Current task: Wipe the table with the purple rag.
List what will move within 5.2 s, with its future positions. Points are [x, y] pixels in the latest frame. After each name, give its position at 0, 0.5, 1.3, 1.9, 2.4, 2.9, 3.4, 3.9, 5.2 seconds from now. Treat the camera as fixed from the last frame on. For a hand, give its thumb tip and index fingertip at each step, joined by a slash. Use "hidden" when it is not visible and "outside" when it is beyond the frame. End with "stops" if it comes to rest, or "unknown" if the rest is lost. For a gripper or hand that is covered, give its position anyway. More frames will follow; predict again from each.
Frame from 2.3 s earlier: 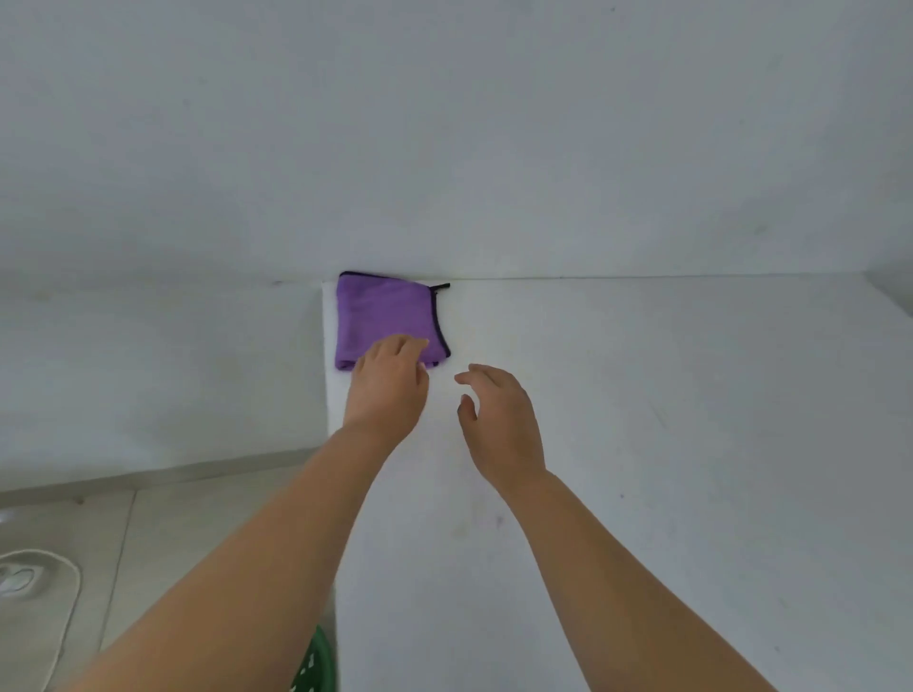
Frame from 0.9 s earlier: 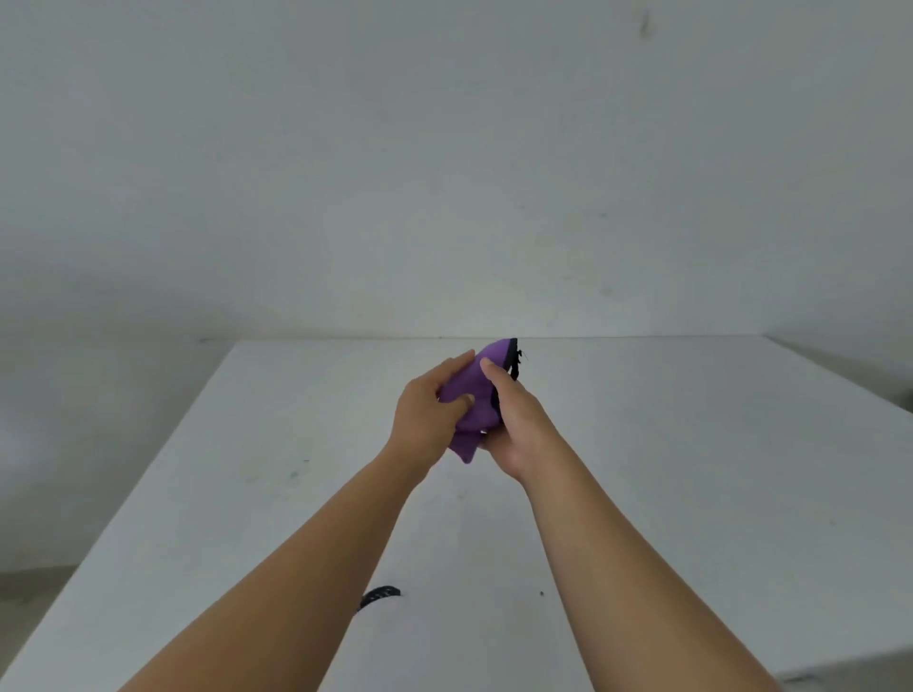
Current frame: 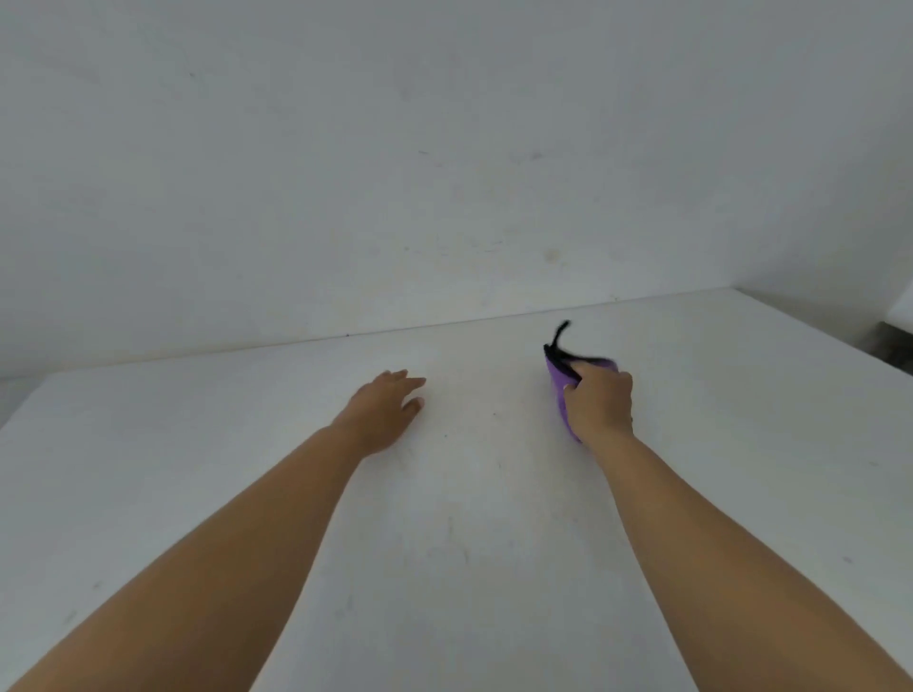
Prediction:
purple rag with black trim: [576, 385] [445, 330] [567, 376] [492, 391] [589, 425] [496, 455] [675, 521] [496, 530] [800, 622]
left hand: [418, 397]/[421, 374] [388, 376]/[405, 366] [407, 408]/[415, 388] [430, 507]/[440, 464] [450, 520]/[462, 485] [476, 589]/[482, 532] [444, 619]/[449, 555] [413, 644]/[423, 580] [424, 657]/[444, 591]
right hand: [579, 382]/[569, 367] [436, 342]/[442, 336] [562, 384]/[564, 369] [496, 410]/[490, 385] [584, 445]/[585, 426] [501, 478]/[497, 440] [673, 541]/[665, 516] [504, 566]/[503, 530] [781, 641]/[783, 603]

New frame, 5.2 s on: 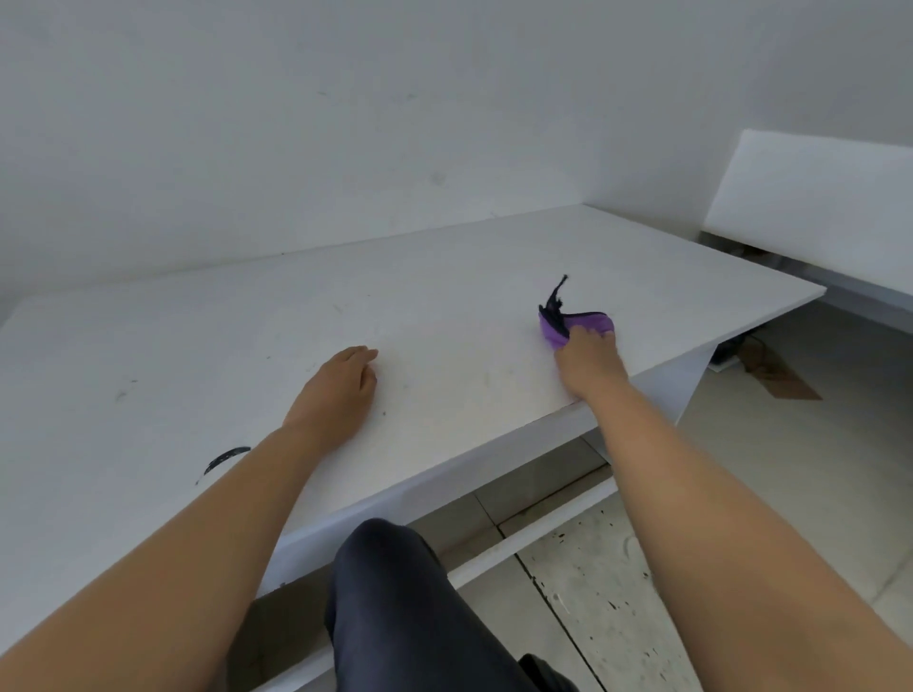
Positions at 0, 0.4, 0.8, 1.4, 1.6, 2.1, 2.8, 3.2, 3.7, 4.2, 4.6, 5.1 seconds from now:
purple rag with black trim: [575, 331] [475, 297] [433, 254] [459, 237] [518, 251] [623, 322] [441, 336] [457, 344] [443, 333] [390, 298] [352, 281] [213, 297]
left hand: [364, 365]/[374, 345] [451, 317]/[454, 309] [422, 270]/[422, 258] [429, 274]/[423, 258] [460, 281]/[454, 267] [499, 319]/[496, 303] [369, 327]/[388, 307] [451, 332]/[456, 316] [462, 345]/[452, 320] [395, 305]/[393, 287] [359, 286]/[354, 272] [220, 303]/[213, 287]
right hand: [567, 345]/[575, 336] [473, 309]/[471, 298] [431, 262]/[432, 258] [451, 243]/[461, 236] [507, 259]/[518, 251] [604, 331]/[618, 323] [426, 340]/[443, 318] [479, 327]/[470, 320] [472, 320]/[458, 316] [429, 297]/[424, 284] [380, 290]/[379, 280] [321, 298]/[319, 283]

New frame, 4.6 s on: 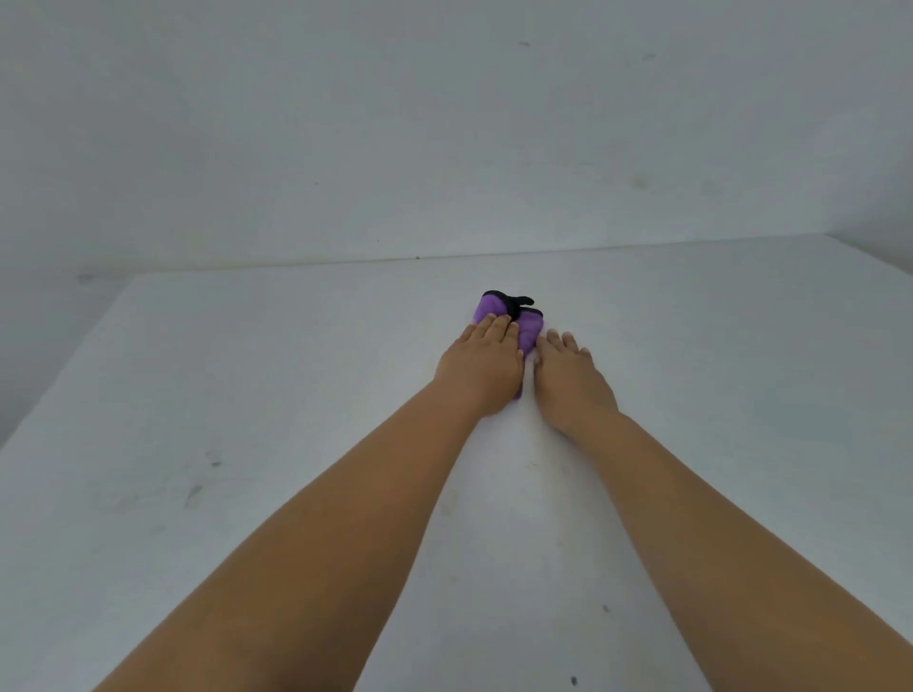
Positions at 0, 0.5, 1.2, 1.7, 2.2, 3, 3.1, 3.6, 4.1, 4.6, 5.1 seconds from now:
purple rag with black trim: [508, 332] [328, 324] [401, 349] [408, 315] [327, 322] [374, 365] [338, 357] [286, 305] [314, 311] [239, 287] [398, 276]
left hand: [518, 345]/[510, 315] [336, 338]/[331, 308] [376, 332]/[393, 303] [153, 376]/[154, 344] [154, 378]/[163, 343] [161, 400]/[167, 361] [163, 399]/[164, 358] [155, 388]/[154, 349] [133, 363]/[124, 331] [127, 358]/[120, 323] [143, 362]/[114, 327]
right hand: [544, 354]/[541, 331] [462, 349]/[460, 321] [404, 306]/[391, 293] [375, 327]/[403, 294] [321, 334]/[318, 304] [337, 384]/[373, 344] [303, 373]/[340, 335] [258, 314]/[272, 279] [283, 326]/[305, 295] [227, 288]/[228, 266] [378, 283]/[394, 265]

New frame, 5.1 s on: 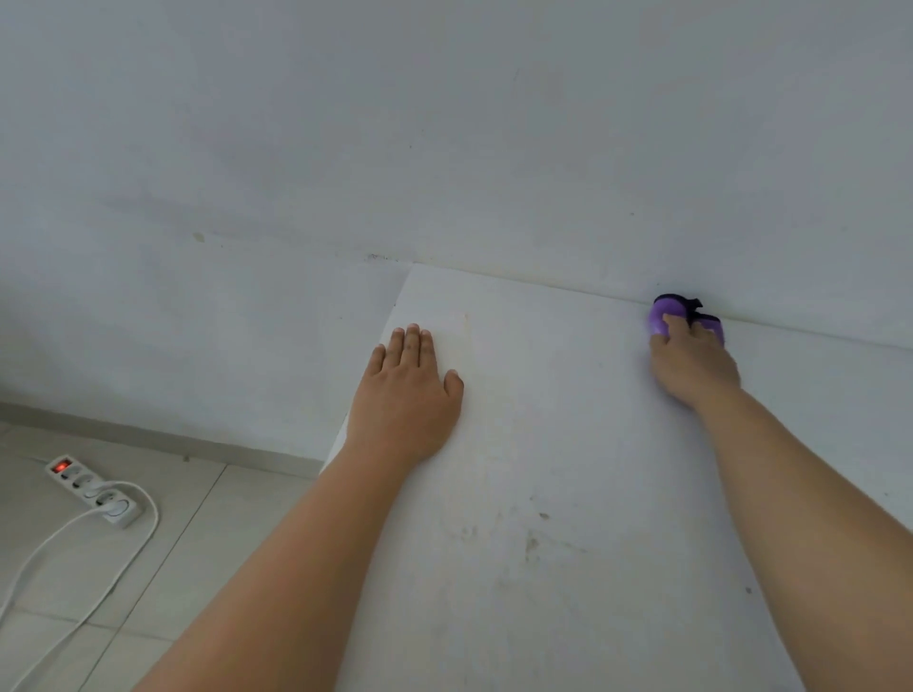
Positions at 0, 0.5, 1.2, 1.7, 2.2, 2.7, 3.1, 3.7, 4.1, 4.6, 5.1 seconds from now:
purple rag with black trim: [685, 331] [536, 363] [499, 320] [417, 288] [406, 288] [382, 356] [345, 471] [287, 631] [399, 464] [451, 369] [518, 365]
left hand: [447, 366]/[420, 321] [453, 353]/[457, 316] [516, 309]/[501, 281] [425, 280]/[410, 260] [413, 273]/[415, 264] [389, 348]/[381, 326] [347, 468]/[358, 413] [295, 619]/[305, 525] [426, 461]/[421, 402] [473, 362]/[467, 329] [533, 364]/[537, 332]
right hand: [664, 334]/[674, 315] [543, 320]/[533, 314] [556, 325]/[580, 306] [545, 321]/[574, 304] [546, 321]/[574, 303] [537, 337]/[557, 315] [494, 432]/[495, 390] [491, 527]/[471, 526] [535, 502]/[524, 449] [544, 488]/[526, 432] [576, 472]/[580, 418]

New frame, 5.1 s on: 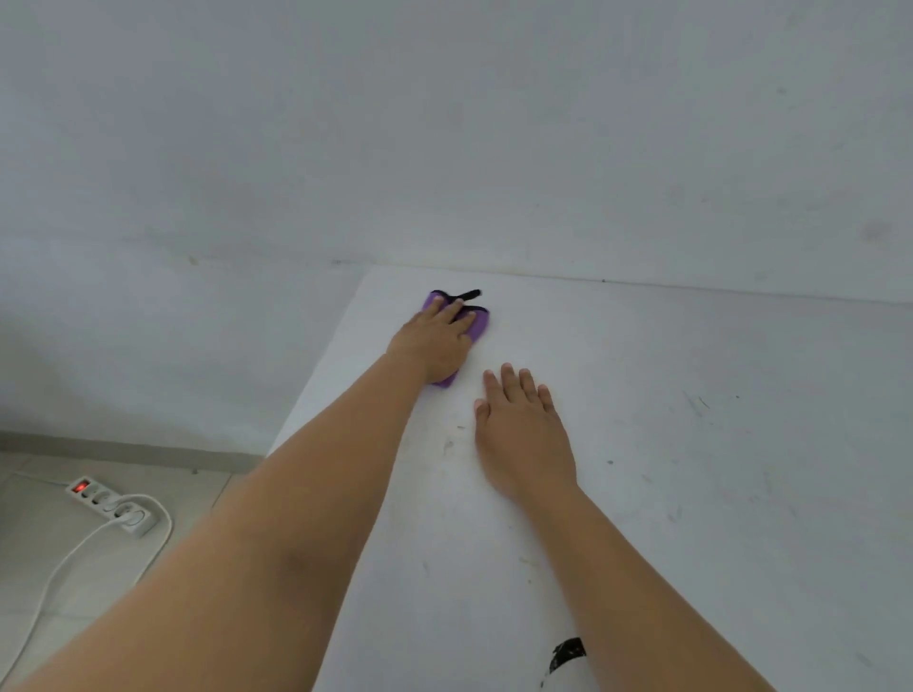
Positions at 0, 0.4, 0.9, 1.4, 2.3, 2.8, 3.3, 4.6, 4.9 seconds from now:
purple rag with black trim: [452, 332] [362, 355] [438, 420] [276, 478] [202, 659] [464, 658] [408, 639] [485, 377] [542, 329]
left hand: [461, 328]/[467, 306] [379, 349]/[375, 324] [456, 422]/[460, 383] [302, 469]/[289, 423] [238, 663]/[221, 564] [499, 669]/[477, 557] [332, 630]/[359, 553] [421, 373]/[417, 345] [438, 379]/[420, 340]
right hand: [486, 398]/[493, 362] [478, 402]/[495, 366] [500, 398]/[500, 369] [497, 402]/[502, 373] [474, 520]/[479, 461] [540, 517]/[512, 509] [473, 580]/[474, 530] [438, 366]/[438, 336] [493, 319]/[524, 297]

